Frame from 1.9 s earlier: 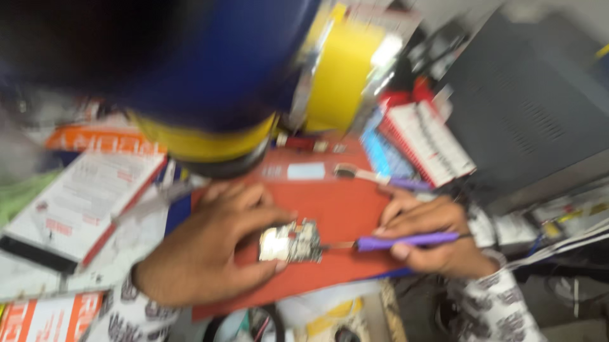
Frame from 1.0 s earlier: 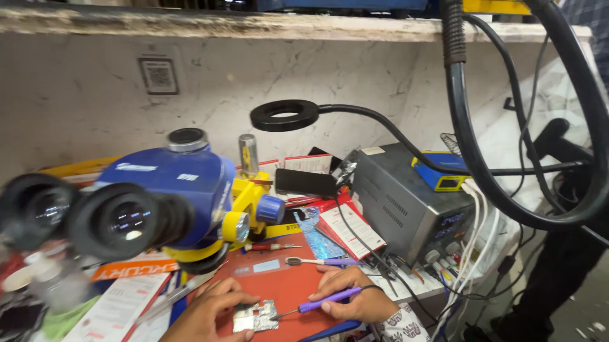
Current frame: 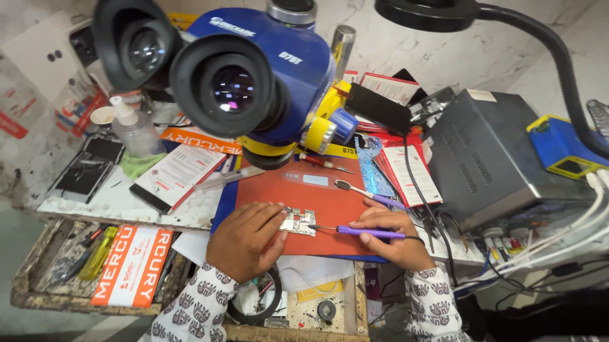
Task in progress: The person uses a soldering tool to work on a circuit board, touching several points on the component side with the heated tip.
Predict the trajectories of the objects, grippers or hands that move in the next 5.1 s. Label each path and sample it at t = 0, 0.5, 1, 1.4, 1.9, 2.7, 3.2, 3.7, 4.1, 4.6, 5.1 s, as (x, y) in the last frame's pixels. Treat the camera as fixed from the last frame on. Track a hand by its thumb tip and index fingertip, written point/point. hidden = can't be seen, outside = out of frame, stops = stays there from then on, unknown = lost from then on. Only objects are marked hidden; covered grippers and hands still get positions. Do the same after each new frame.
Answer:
purple-handled soldering iron: (362, 232) (362, 233) (363, 230) (363, 231) (362, 234) (371, 224) (376, 213) (377, 212) (374, 207) (352, 236) (349, 235)
small phone circuit board: (297, 221) (299, 220) (302, 216) (302, 219) (297, 221) (302, 213) (316, 204) (315, 203) (313, 201) stops
purple and white toothbrush: (371, 196) (371, 196) (371, 196) (371, 196) (371, 196) (371, 196) (365, 182) (373, 170) stops
left hand: (284, 234)/(282, 213) (282, 230)/(283, 214) (284, 226)/(286, 209) (285, 230)/(286, 213) (282, 231)/(285, 214) (285, 231)/(289, 207) (307, 216)/(306, 197) (301, 215)/(306, 193) (299, 213)/(304, 191) (307, 215)/(299, 191) (305, 217)/(299, 195)
right hand: (360, 238)/(352, 227) (360, 240)/(353, 228) (361, 238)/(354, 226) (361, 239)/(355, 227) (359, 241)/(355, 230) (370, 228)/(364, 219) (376, 217)/(369, 208) (376, 216)/(369, 209) (375, 216)/(366, 197) (339, 224)/(342, 214) (338, 223)/(340, 214)

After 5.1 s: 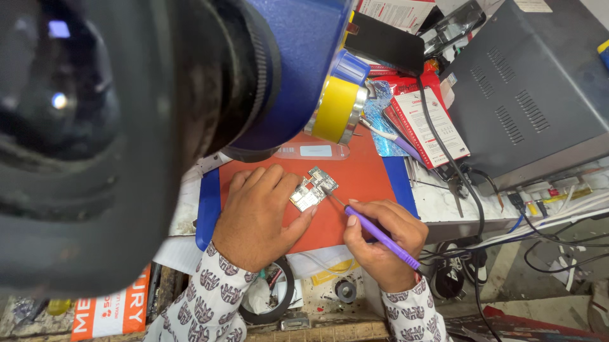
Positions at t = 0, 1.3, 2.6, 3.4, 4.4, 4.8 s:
purple-handled soldering iron: (370, 228) (386, 227) (384, 236) stops
right hand: (353, 214)/(356, 203) (373, 211)/(374, 202) (368, 221)/(370, 212) stops

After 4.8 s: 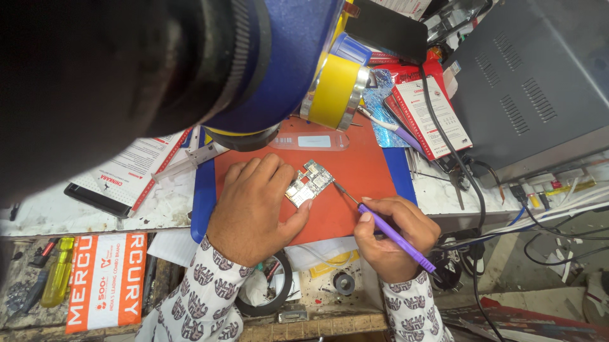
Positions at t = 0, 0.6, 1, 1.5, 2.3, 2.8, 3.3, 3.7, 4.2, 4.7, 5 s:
purple-handled soldering iron: (383, 225) (383, 224) (382, 224) (381, 224) (382, 222) (370, 222) (369, 219) (382, 219) stops
right hand: (367, 211)/(370, 201) (368, 209)/(370, 199) (367, 211)/(369, 200) (365, 209)/(367, 199) (367, 208)/(367, 198) (353, 208)/(355, 199) (351, 203)/(353, 194) (367, 198)/(368, 194) (370, 204)/(371, 197) stops

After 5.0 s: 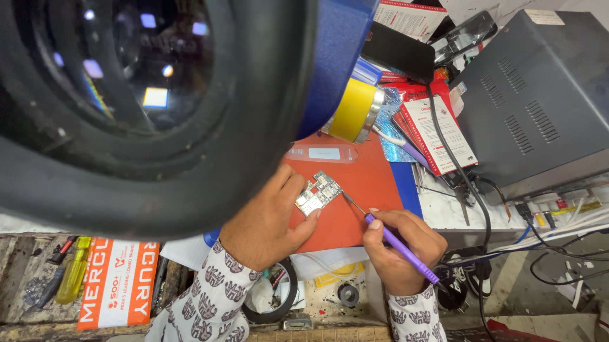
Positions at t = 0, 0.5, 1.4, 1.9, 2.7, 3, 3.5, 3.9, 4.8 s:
small phone circuit board: (318, 194) (308, 203) (306, 201) (310, 196) stops
left hand: (315, 215)/(302, 193) (311, 217)/(299, 168) (306, 222)/(303, 174) (307, 218)/(294, 193) (308, 216)/(292, 195) (308, 215)/(292, 194) (308, 216)/(292, 194) (308, 216)/(293, 193) (306, 219)/(300, 181)

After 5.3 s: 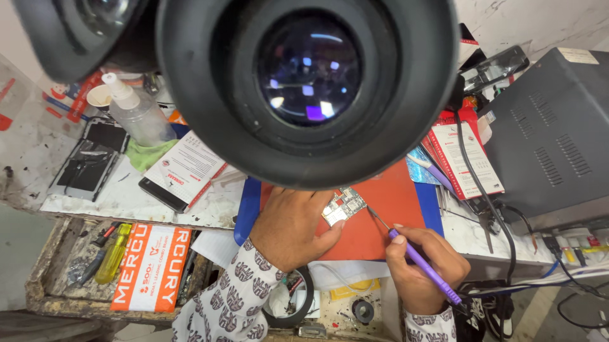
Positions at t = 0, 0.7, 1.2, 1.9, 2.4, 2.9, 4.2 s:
left hand: (338, 227)/(339, 183) (341, 227)/(337, 185) (341, 226)/(334, 191) (342, 225)/(331, 200) (345, 224)/(341, 181) (344, 223)/(333, 202) (343, 226)/(333, 205)

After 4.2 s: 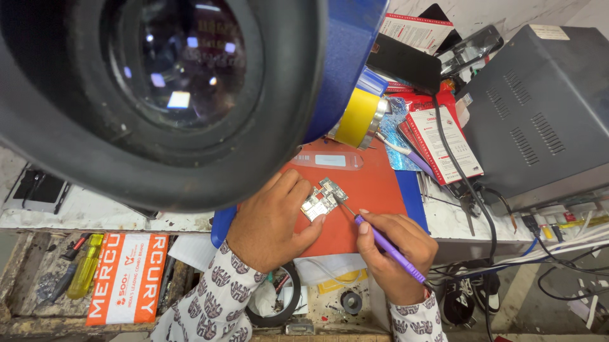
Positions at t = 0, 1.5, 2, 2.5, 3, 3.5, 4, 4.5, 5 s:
purple-handled soldering iron: (379, 237) (391, 245) stops
right hand: (364, 220)/(366, 212) (380, 227)/(380, 219) stops

